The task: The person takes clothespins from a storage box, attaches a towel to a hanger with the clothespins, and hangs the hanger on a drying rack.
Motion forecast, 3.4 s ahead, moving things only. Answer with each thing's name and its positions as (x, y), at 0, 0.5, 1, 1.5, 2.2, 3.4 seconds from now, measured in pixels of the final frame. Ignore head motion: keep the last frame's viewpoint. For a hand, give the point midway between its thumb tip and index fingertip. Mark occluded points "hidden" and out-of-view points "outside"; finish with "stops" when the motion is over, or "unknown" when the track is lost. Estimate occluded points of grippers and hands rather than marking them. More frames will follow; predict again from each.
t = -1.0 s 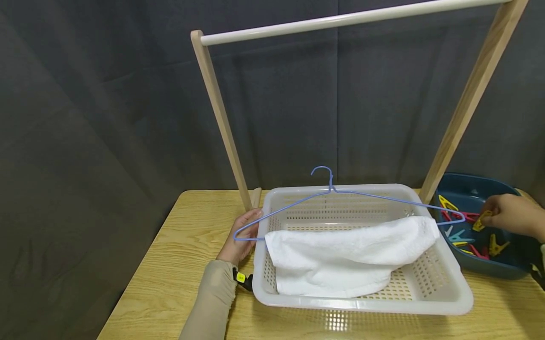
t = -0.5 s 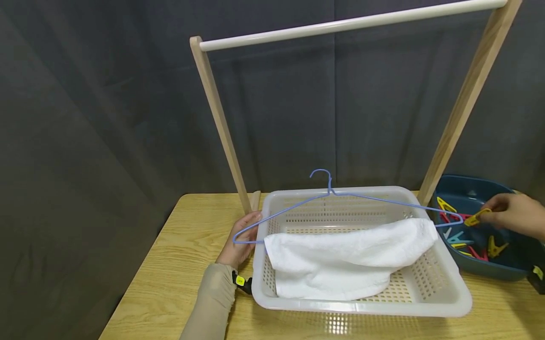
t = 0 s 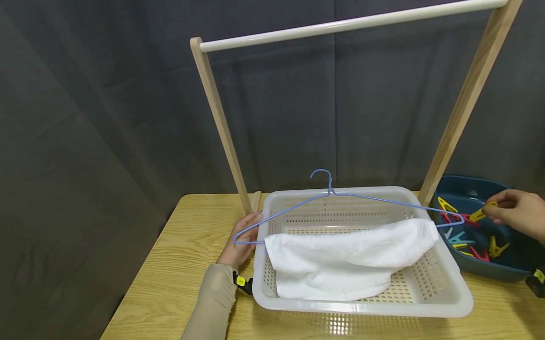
left hand: (267, 212) (267, 213) (266, 213) (264, 213) (255, 205) unknown
right hand: (476, 203) (481, 196) stops

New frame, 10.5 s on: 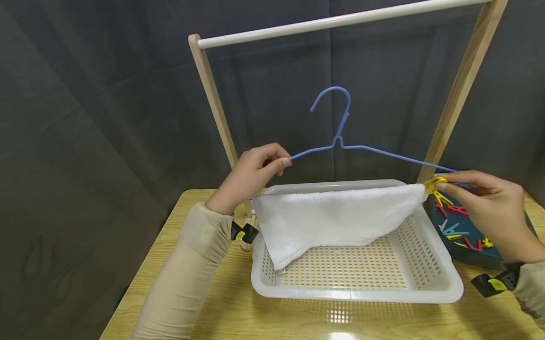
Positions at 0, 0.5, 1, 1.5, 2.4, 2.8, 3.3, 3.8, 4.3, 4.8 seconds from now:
yellow clothespin: (434, 185) (432, 186) (429, 188) (429, 188) (427, 192) stops
blue wire hanger: (339, 138) (341, 141) (342, 143) (341, 145) (341, 149) (340, 150) (339, 152) stops
left hand: (290, 164) (292, 166) (293, 167) (291, 167) (293, 170) (293, 172) stops
right hand: (433, 183) (430, 183) (425, 186) (427, 186) (425, 188) (423, 189) (422, 189) (421, 190) (421, 189) (435, 188)

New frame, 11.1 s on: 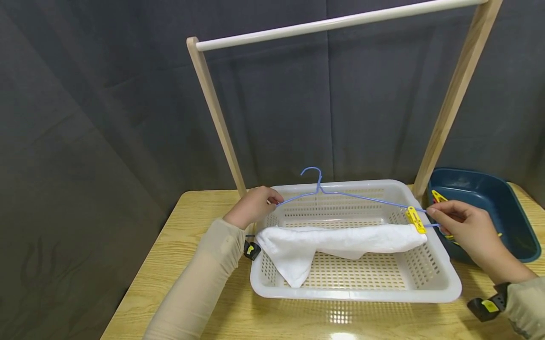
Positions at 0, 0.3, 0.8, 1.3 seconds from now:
left hand: (279, 202) (281, 200) (277, 200) (269, 210)
right hand: (420, 208) (420, 208) (421, 209) (435, 206)

